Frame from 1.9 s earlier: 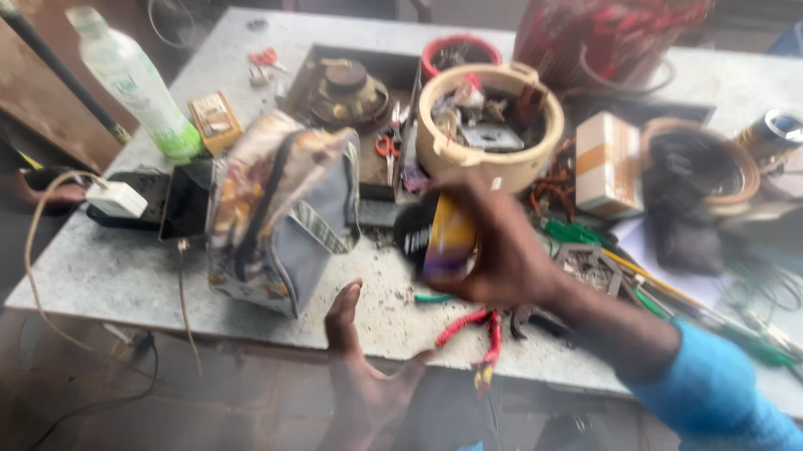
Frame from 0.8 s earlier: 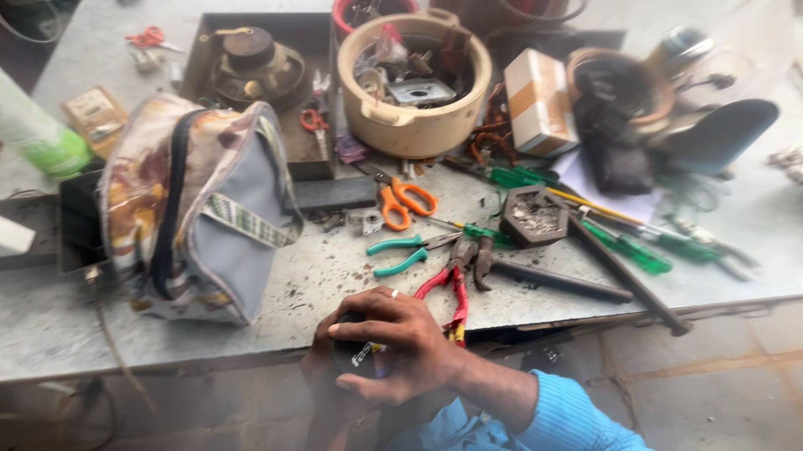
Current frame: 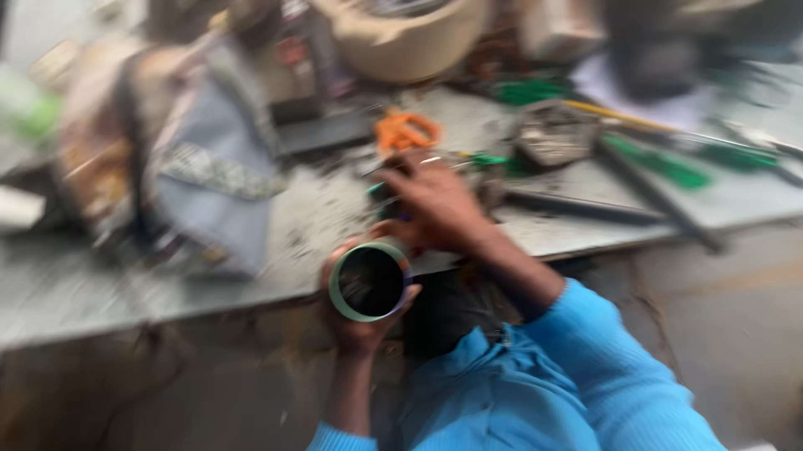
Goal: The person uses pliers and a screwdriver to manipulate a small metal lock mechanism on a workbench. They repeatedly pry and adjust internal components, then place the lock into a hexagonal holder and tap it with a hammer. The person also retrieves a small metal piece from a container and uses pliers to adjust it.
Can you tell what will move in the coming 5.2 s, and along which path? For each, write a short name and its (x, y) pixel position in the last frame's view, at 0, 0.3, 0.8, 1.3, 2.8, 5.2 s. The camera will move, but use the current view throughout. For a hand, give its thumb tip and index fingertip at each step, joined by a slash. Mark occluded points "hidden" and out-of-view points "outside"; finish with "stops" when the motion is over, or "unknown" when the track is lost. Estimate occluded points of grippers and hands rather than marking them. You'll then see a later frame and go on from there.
round purple printed tin: (370, 282) (388, 280) (385, 285) (384, 282) (383, 276) hidden
black, yellow and purple tin lid: (397, 195) (380, 205) (368, 197) (368, 197) (336, 281) hidden
left hand: (412, 292)/(343, 256) (394, 293)/(315, 256) (379, 288)/(314, 254) (384, 289)/(316, 254) (374, 287)/(315, 254) unknown
right hand: (380, 236)/(378, 178) (370, 217)/(364, 183) (354, 286)/(356, 277) (343, 269)/(346, 262) (335, 323)/(291, 264) outside

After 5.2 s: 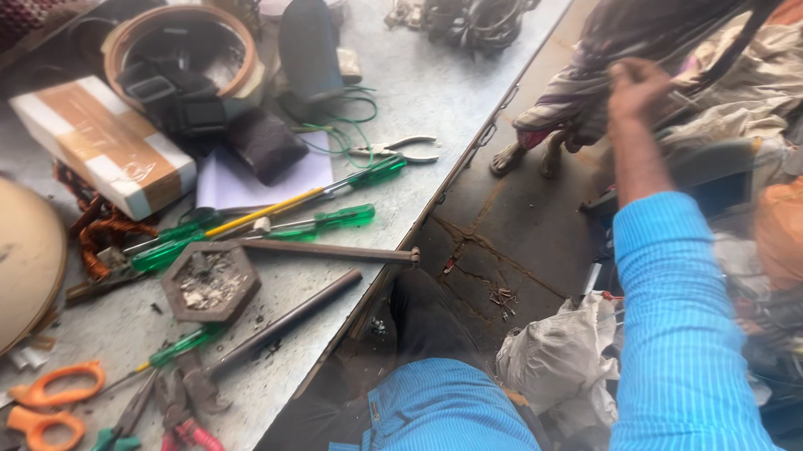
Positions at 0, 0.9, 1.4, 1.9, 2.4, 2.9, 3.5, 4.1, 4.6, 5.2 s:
small dark metal lock mechanism: hidden hidden (186, 279) (186, 279) (186, 279) (184, 298) (195, 314) (202, 318) (219, 318) (222, 305)
thin metal wire piece: (683, 96) hidden hidden hidden (139, 354) (152, 349) (174, 366) (168, 357) (134, 387) hidden
right hand: (613, 42)/(622, 35) (571, 131)/(563, 125) (320, 293)/(294, 291) (199, 281)/(206, 271) (145, 338)/(143, 336) (166, 348)/(163, 344) (179, 367)/(181, 361) (183, 363)/(175, 350) (144, 391)/(130, 380) (159, 372)/(152, 362)

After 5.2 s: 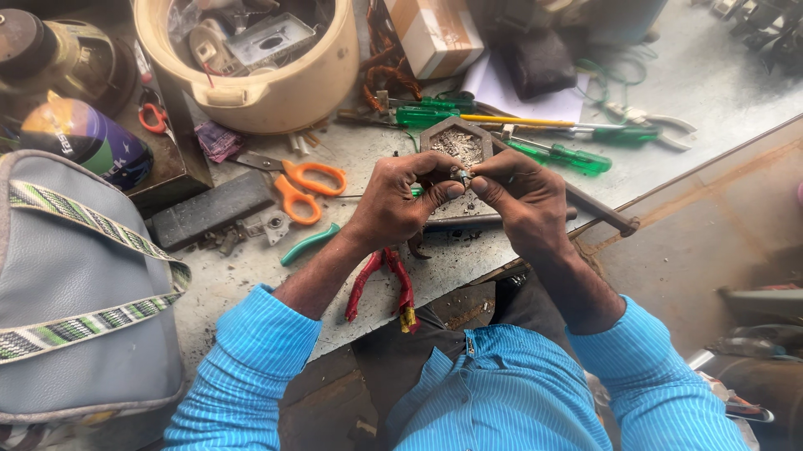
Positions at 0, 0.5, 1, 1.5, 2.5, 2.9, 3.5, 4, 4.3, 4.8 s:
teal-handled needle-nose pliers: (314, 242) (314, 242) (314, 242) (314, 242) (350, 237) (362, 236) (398, 268) (508, 318) (523, 326) (533, 326)
small dark metal lock mechanism: (462, 177) (460, 176) (441, 156) (441, 156) (552, 217) (537, 218) (505, 233) (503, 250) (502, 252) (488, 260)
left hand: (462, 192)/(462, 172) (458, 185)/(464, 165) (438, 156)/(450, 144) (439, 159)/(446, 141) (399, 225)/(390, 212) (354, 262)/(332, 239) (388, 284)/(391, 282) (490, 336)/(483, 317) (505, 336)/(496, 321) (513, 335)/(499, 323)
right hand: (475, 187)/(473, 177) (479, 181)/(477, 172) (486, 202)/(490, 176) (500, 207)/(503, 189) (571, 218)/(575, 206) (553, 228)/(557, 214) (537, 247)/(551, 218) (547, 271)/(558, 242) (547, 276)/(561, 251) (535, 287)/(544, 267)

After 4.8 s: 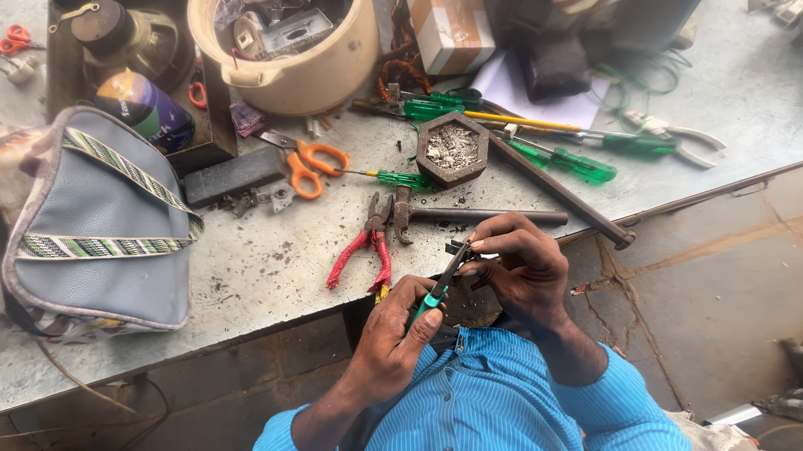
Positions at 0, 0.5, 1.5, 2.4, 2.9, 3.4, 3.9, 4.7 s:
teal-handled needle-nose pliers: (435, 294) (429, 296) (312, 320) (275, 306) (262, 317) (255, 317) (264, 316) (286, 309)
red-handled combination pliers: (371, 237) (371, 237) (371, 237) (369, 238) (355, 249) (447, 260) (389, 279) (370, 294)
small dark metal lock mechanism: (462, 251) (451, 251) (324, 274) (274, 260) (266, 268) (259, 269) (276, 272) (312, 274)
left hand: (438, 309)/(439, 302) (439, 314)/(436, 302) (353, 334)/(334, 338) (312, 296)/(291, 312) (301, 304)/(283, 319) (297, 304)/(280, 320) (301, 303)/(282, 317) (289, 301)/(276, 303)
right hand: (467, 269)/(474, 250) (462, 262)/(466, 246) (457, 238)/(463, 224) (355, 281)/(391, 270) (360, 275)/(369, 250) (396, 284)/(382, 273) (357, 341)/(344, 308) (345, 335)/(348, 334)

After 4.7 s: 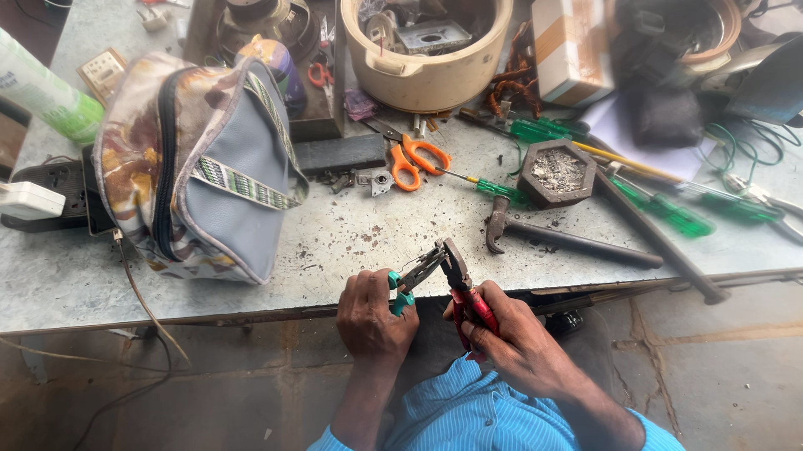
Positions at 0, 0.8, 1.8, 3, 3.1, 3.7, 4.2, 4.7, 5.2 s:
teal-handled needle-nose pliers: (406, 283) (411, 292) (430, 306) (444, 295) (441, 295) (459, 303) (465, 309) (457, 339) (443, 304)
red-handled combination pliers: (464, 291) (471, 300) (474, 298) (510, 294) (514, 300) (528, 306) (509, 279) (536, 270) (507, 255)
small dark metal lock mechanism: (434, 256) (442, 264) (438, 271) (473, 274) (475, 281) (485, 282) (460, 265) (490, 298) (457, 257)
left hand: (400, 278)/(389, 277) (403, 283)/(392, 279) (448, 299)/(430, 307) (448, 276)/(432, 284) (438, 265)/(426, 279) (465, 283)/(447, 290) (495, 298)/(474, 316) (473, 390)/(457, 369) (475, 311)/(450, 319)
right hand: (464, 320)/(461, 321) (466, 339)/(464, 305) (456, 310)/(461, 306) (499, 314)/(482, 300) (504, 333)/(483, 312) (506, 325)/(513, 320) (503, 289)/(500, 269) (536, 240)/(534, 227) (517, 255)/(501, 226)

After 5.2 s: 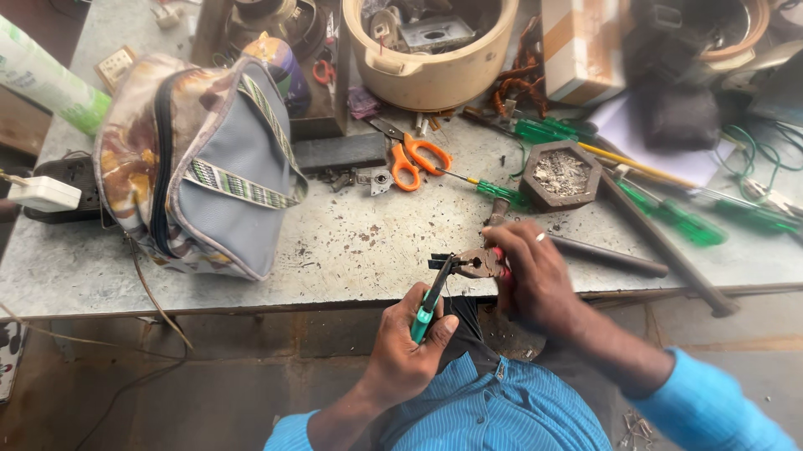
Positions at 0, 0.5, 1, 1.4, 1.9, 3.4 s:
teal-handled needle-nose pliers: (427, 309) (415, 288) (449, 292) (442, 315) (439, 288) (438, 277)
red-handled combination pliers: (492, 263) (489, 305) (502, 287) (517, 255) (503, 252) (535, 232)
small dark metal lock mechanism: (443, 263) (457, 277) (465, 256) (471, 271) (456, 242) (481, 265)
left hand: (458, 318)/(434, 325) (412, 262)/(397, 267) (461, 286)/(443, 290) (461, 338)/(445, 348) (463, 302)/(450, 308) (423, 280)/(426, 256)
right hand: (506, 263)/(488, 233) (481, 344)/(467, 330) (491, 307)/(489, 294) (524, 234)/(523, 224) (502, 258)/(492, 226) (502, 259)/(503, 243)

